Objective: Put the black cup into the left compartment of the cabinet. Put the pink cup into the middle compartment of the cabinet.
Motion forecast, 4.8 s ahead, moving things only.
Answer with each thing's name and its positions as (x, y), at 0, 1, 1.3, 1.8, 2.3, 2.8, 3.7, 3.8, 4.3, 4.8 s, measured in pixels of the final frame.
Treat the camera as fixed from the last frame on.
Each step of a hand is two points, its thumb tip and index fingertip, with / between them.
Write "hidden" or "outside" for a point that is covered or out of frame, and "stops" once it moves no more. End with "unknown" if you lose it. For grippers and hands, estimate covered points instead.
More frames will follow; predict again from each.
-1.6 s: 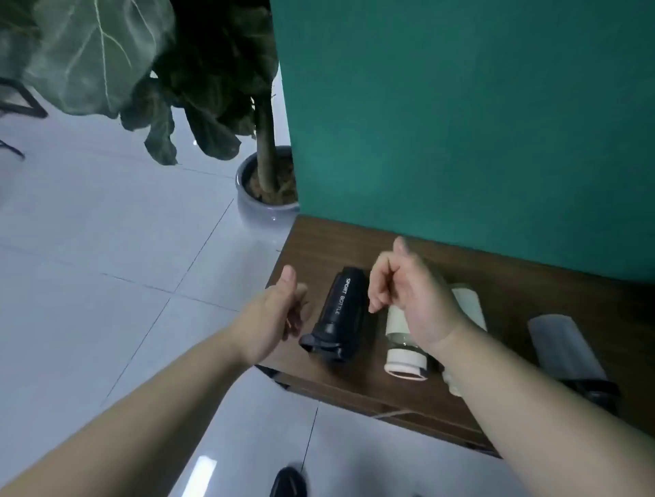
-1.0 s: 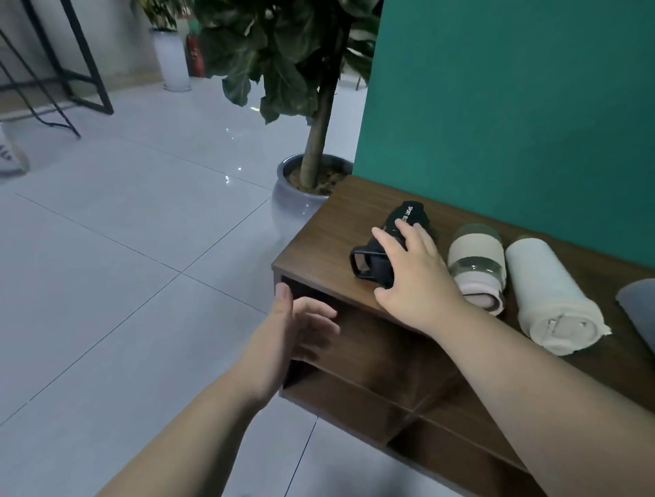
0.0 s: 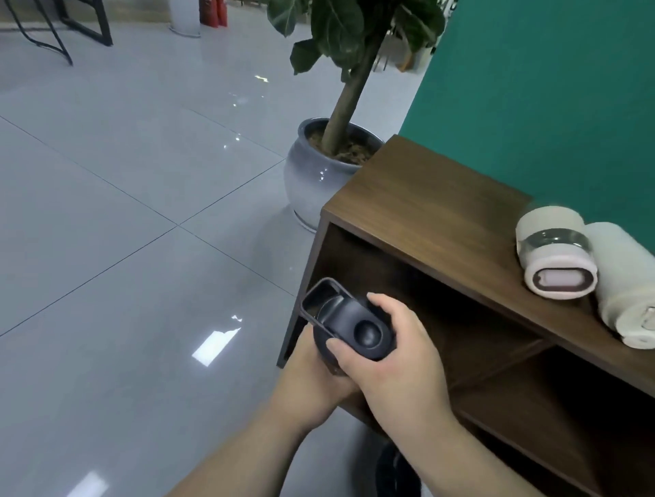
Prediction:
black sport bottle: (348, 330) (352, 302) (352, 301) (351, 299) (349, 298) (366, 293) stops
pink-lidded glass cup: (555, 251) (555, 251) (555, 251) (555, 251) (555, 251) (555, 251) (567, 239) (562, 237) (510, 353) (438, 361)
left hand: (371, 370)/(362, 320) (345, 339)/(337, 294) (344, 337)/(333, 297) (332, 330)/(322, 290) (328, 330)/(317, 285) (337, 347)/(333, 326) (401, 319)/(411, 308) (406, 317)/(414, 308) (423, 386)/(403, 291) (408, 407)/(403, 349)
right hand: (329, 351)/(362, 293) (351, 343)/(354, 320) (347, 340)/(354, 327) (340, 335)/(354, 327) (337, 337)/(355, 325) (372, 363)/(374, 337) (525, 250)/(599, 245) (527, 259)/(595, 241) (553, 382)/(628, 325) (420, 371)/(450, 329)

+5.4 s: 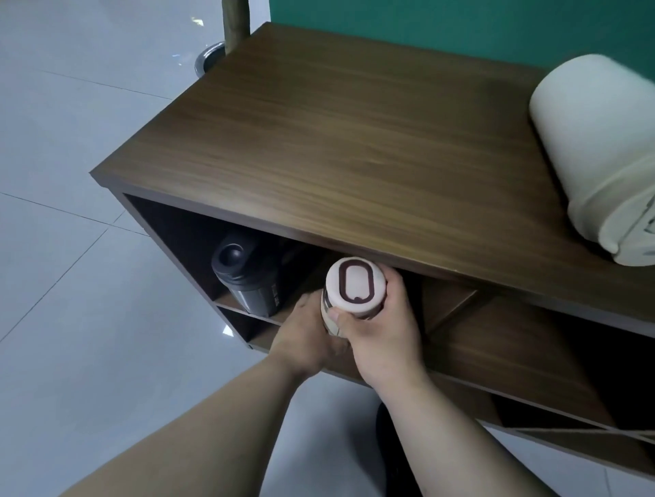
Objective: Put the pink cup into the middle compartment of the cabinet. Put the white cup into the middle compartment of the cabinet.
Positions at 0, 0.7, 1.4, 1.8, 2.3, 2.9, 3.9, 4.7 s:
white travel cup: (602, 154) (602, 154) (602, 154) (602, 154) (602, 154) outside (500, 355) (486, 334)
left hand: (348, 342)/(345, 308) (342, 334)/(325, 306) (341, 375)/(315, 294) (377, 372)/(371, 375) (432, 382)/(438, 372) (465, 422)/(381, 271) (509, 424)/(492, 360) (467, 376)/(446, 331)
right hand: (325, 316)/(358, 270) (327, 311)/(368, 265) (342, 353)/(408, 288) (472, 402)/(464, 383) (548, 226)/outside unknown

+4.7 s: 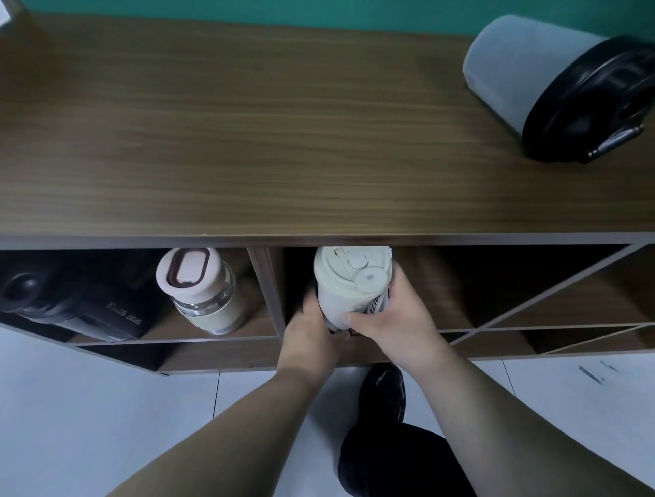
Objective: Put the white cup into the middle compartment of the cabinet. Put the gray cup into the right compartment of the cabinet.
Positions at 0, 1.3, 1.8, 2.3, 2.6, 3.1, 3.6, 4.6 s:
gray shaker cup with black lid: (558, 89) (558, 89) (558, 89) (558, 89) (550, 70) (627, 347) (462, 360) (439, 290)
left hand: (345, 327)/(322, 293) (341, 333)/(311, 285) (319, 342)/(308, 320) (386, 376)/(396, 375) (373, 365)/(382, 370) (386, 368)/(379, 302) (442, 400)/(425, 342) (435, 323)/(407, 286)
right hand: (339, 323)/(356, 266) (328, 324)/(362, 280) (448, 327)/(448, 282) (610, 70)/outside (563, 38)/outside outside (480, 423)/(511, 298) (436, 313)/(462, 248)

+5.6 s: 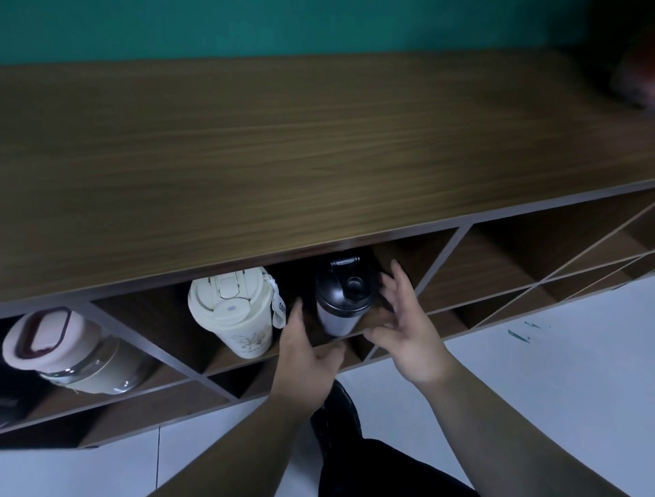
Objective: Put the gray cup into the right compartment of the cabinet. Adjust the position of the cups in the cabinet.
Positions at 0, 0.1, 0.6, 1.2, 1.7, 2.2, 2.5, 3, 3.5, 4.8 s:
white travel cup: (234, 309) (234, 309) (234, 309) (234, 309) (234, 309) (235, 311) (240, 310) (248, 312) stops
left hand: (340, 343)/(316, 295) (324, 323)/(301, 293) (318, 285)/(309, 267) (309, 301)/(315, 285) (201, 349)/(215, 336) (193, 319)/(216, 310) (202, 322)/(225, 317) (202, 325)/(222, 326) (103, 417)/(119, 404) (31, 382)/(58, 372)
right hand: (356, 332)/(388, 263) (375, 319)/(384, 270) (374, 290)/(362, 269) (389, 291)/(384, 269) (282, 311)/(277, 290) (268, 295)/(254, 277) (266, 295)/(252, 281) (275, 285)/(268, 265) (77, 428)/(52, 416) (97, 353)/(104, 339)

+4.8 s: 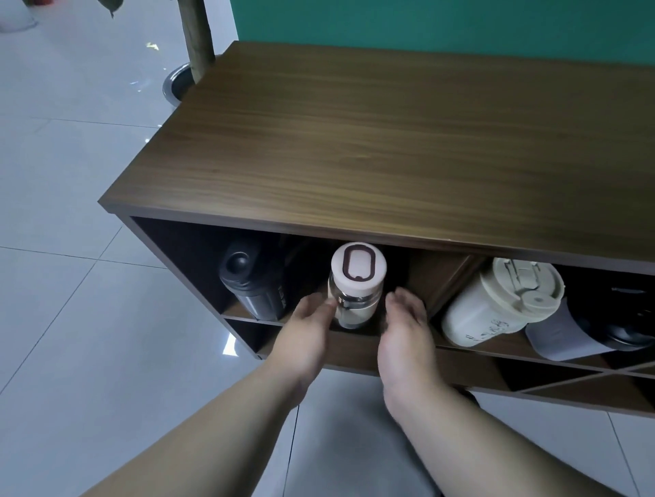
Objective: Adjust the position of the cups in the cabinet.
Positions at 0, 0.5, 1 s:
left hand: (332, 298)/(334, 297) (229, 301)/(242, 303) (219, 276)/(239, 273)
right hand: (388, 295)/(386, 285) (284, 287)/(287, 266) (268, 266)/(278, 249)

